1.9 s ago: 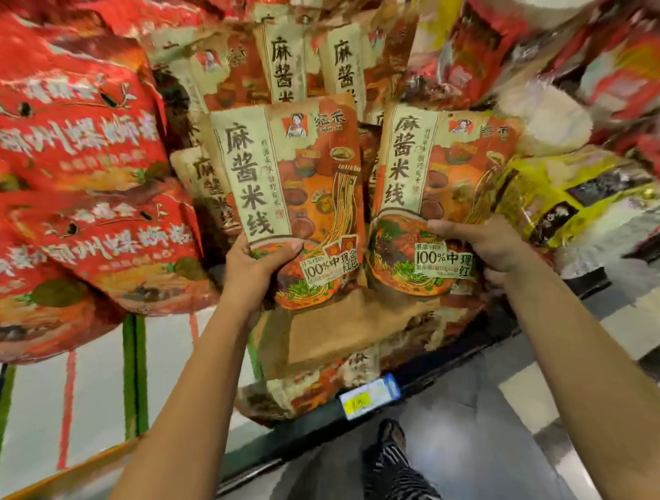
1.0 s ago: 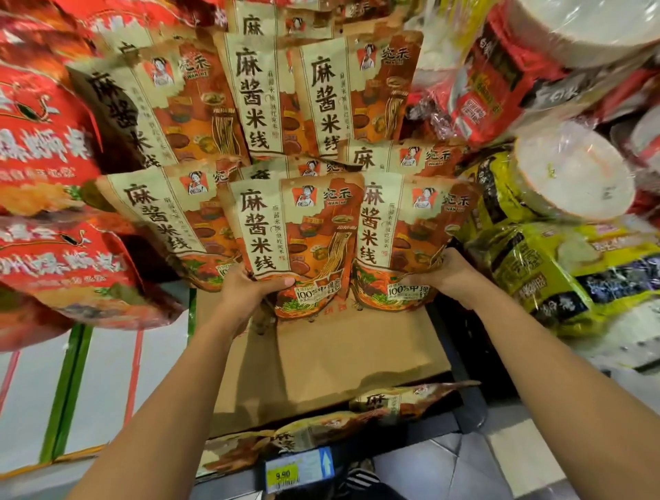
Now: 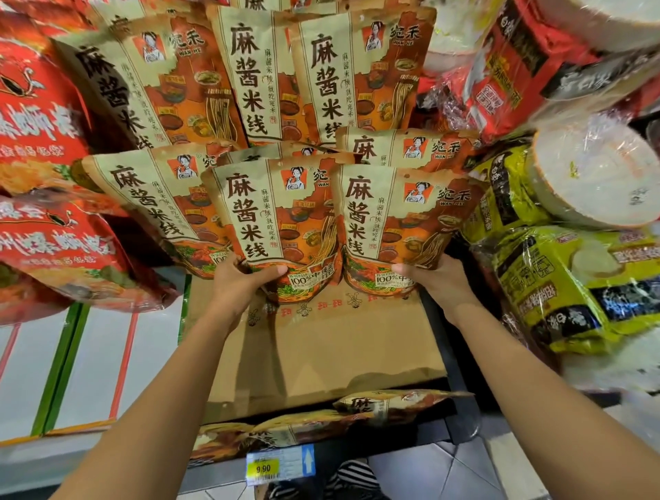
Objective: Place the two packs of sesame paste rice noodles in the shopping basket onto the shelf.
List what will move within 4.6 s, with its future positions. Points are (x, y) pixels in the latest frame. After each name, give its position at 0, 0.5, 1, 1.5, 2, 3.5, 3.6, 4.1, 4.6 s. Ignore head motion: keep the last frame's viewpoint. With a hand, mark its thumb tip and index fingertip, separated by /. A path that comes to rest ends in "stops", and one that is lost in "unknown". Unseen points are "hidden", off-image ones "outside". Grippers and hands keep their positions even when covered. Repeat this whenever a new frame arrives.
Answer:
orange sesame paste rice noodle pack: (284, 225) (284, 227) (293, 227) (310, 216) stops
orange sesame paste rice noodle pack: (402, 229) (402, 223) (415, 219) (449, 181) stops
left hand: (283, 271)/(268, 254) (276, 273)/(252, 252) (275, 280)/(240, 254) (76, 355)/(30, 340) outside outside outside outside outside
right hand: (395, 270)/(401, 251) (393, 273)/(415, 258) (391, 275)/(452, 276) (136, 362)/(192, 342) outside outside outside outside outside

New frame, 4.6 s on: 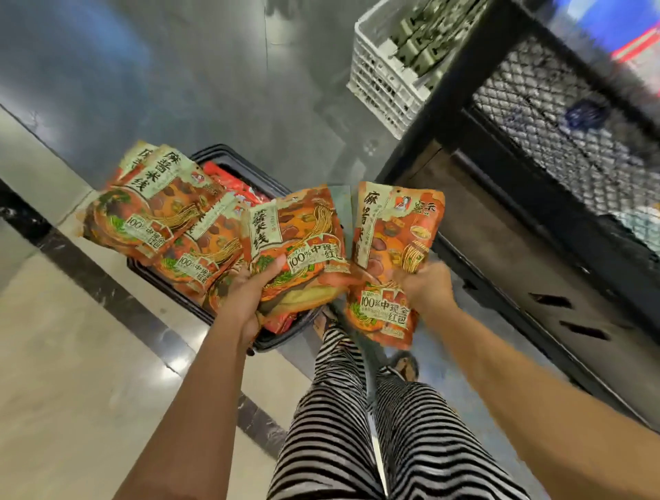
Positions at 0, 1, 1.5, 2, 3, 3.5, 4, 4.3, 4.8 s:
orange sesame paste rice noodle pack: (297, 247) outside outside hidden outside outside outside outside outside
orange sesame paste rice noodle pack: (395, 260) outside outside hidden outside outside outside outside outside
left hand: (286, 255)/(266, 256) outside outside outside outside outside outside outside outside
right hand: (390, 271)/(403, 283) outside outside unknown

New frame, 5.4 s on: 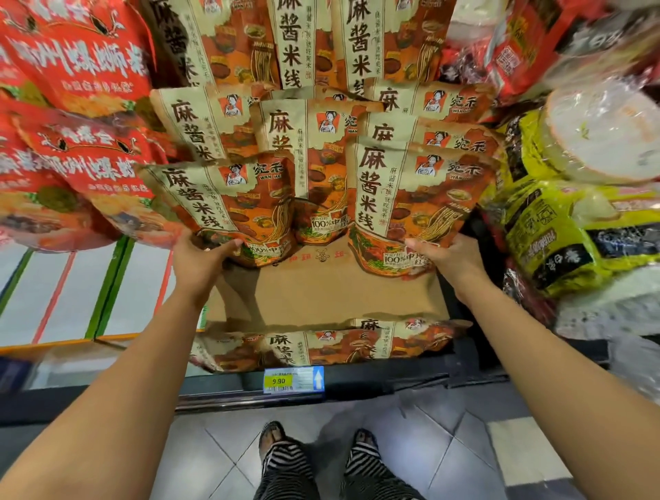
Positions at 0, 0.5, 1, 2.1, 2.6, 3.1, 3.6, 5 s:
orange sesame paste rice noodle pack: (229, 206) (245, 211) stops
orange sesame paste rice noodle pack: (412, 208) (415, 210) (361, 252) stops
left hand: (240, 243)/(216, 237) (208, 240)/(165, 232) (17, 397)/outside outside outside outside outside outside
right hand: (408, 241)/(417, 233) (387, 249)/(407, 269) (47, 387)/(89, 331) outside outside outside outside outside

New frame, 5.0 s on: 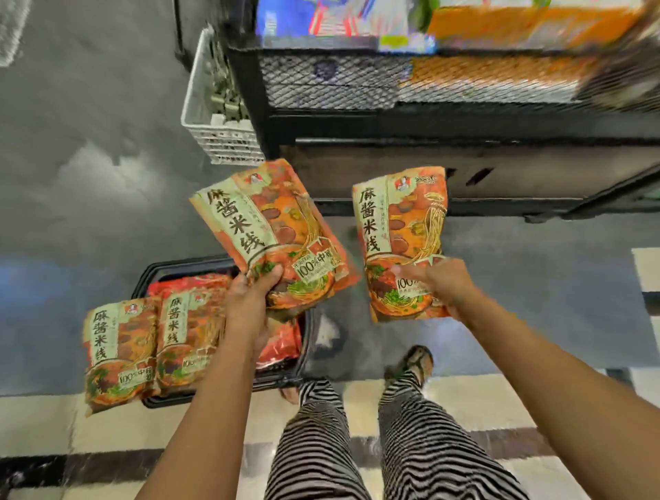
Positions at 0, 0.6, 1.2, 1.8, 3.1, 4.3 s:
orange sesame paste rice noodle pack: (273, 237) (568, 212) outside outside outside outside
orange sesame paste rice noodle pack: (404, 242) outside outside outside outside outside
left hand: (283, 272)/(277, 266) (567, 222)/(536, 205) outside outside outside outside
right hand: (389, 274)/(405, 270) outside outside outside outside outside

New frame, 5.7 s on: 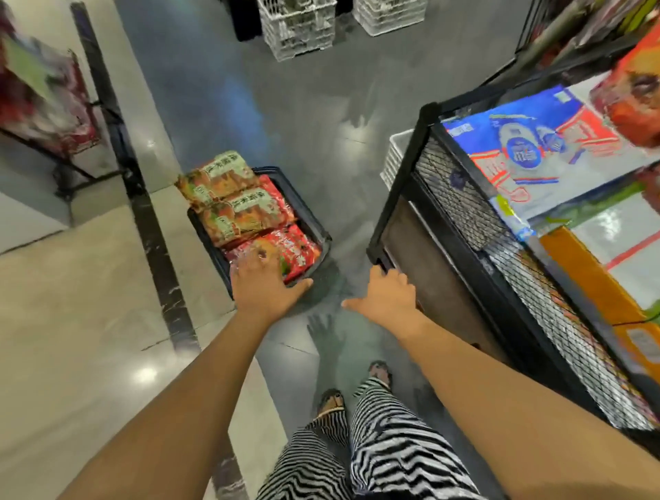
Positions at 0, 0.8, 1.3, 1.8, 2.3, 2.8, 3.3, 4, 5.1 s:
orange sesame paste rice noodle pack: (217, 180) (217, 180) (223, 178) (215, 172) (254, 179) (406, 255) (627, 321) outside outside
orange sesame paste rice noodle pack: (245, 214) (245, 214) (243, 214) (237, 200) (303, 219) (484, 388) outside outside outside
left hand: (310, 275)/(272, 245) (205, 199)/(178, 186) (212, 195)/(194, 177) (210, 193)/(200, 189) (251, 200)/(248, 199) (385, 294)/(387, 279) (568, 354)/(576, 334) outside outside
right hand: (341, 301)/(376, 272) (241, 205)/(266, 228) (231, 217)/(254, 246) (226, 201)/(236, 216) (286, 225)/(297, 228) (448, 381)/(464, 387) (629, 497)/outside outside outside

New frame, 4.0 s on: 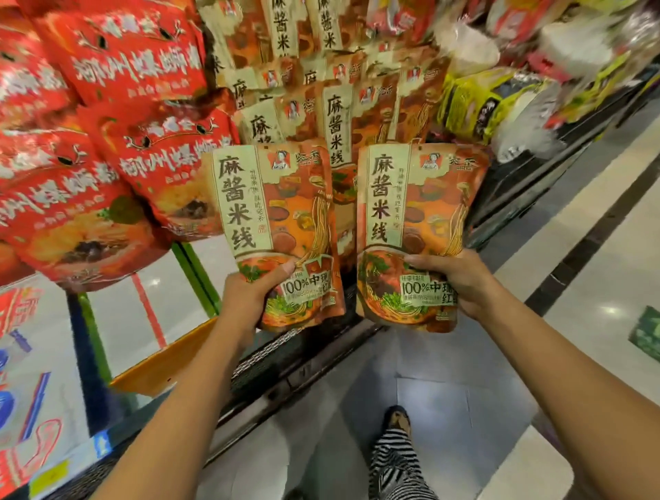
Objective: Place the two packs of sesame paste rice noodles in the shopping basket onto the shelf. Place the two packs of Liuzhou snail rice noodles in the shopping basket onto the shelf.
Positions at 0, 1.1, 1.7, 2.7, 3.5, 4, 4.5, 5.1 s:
orange sesame paste rice noodle pack: (278, 232) (302, 161) (307, 170) (322, 160) hidden hidden hidden hidden
orange sesame paste rice noodle pack: (418, 235) (373, 142) (378, 143) (396, 142) hidden hidden hidden hidden
left hand: (294, 269)/(284, 261) (314, 214)/(304, 191) (303, 218)/(288, 207) (323, 369)/(263, 389) outside outside outside outside
right hand: (404, 265)/(401, 247) (373, 175)/(370, 157) (380, 183)/(371, 168) (358, 348)/(331, 295) outside outside outside outside

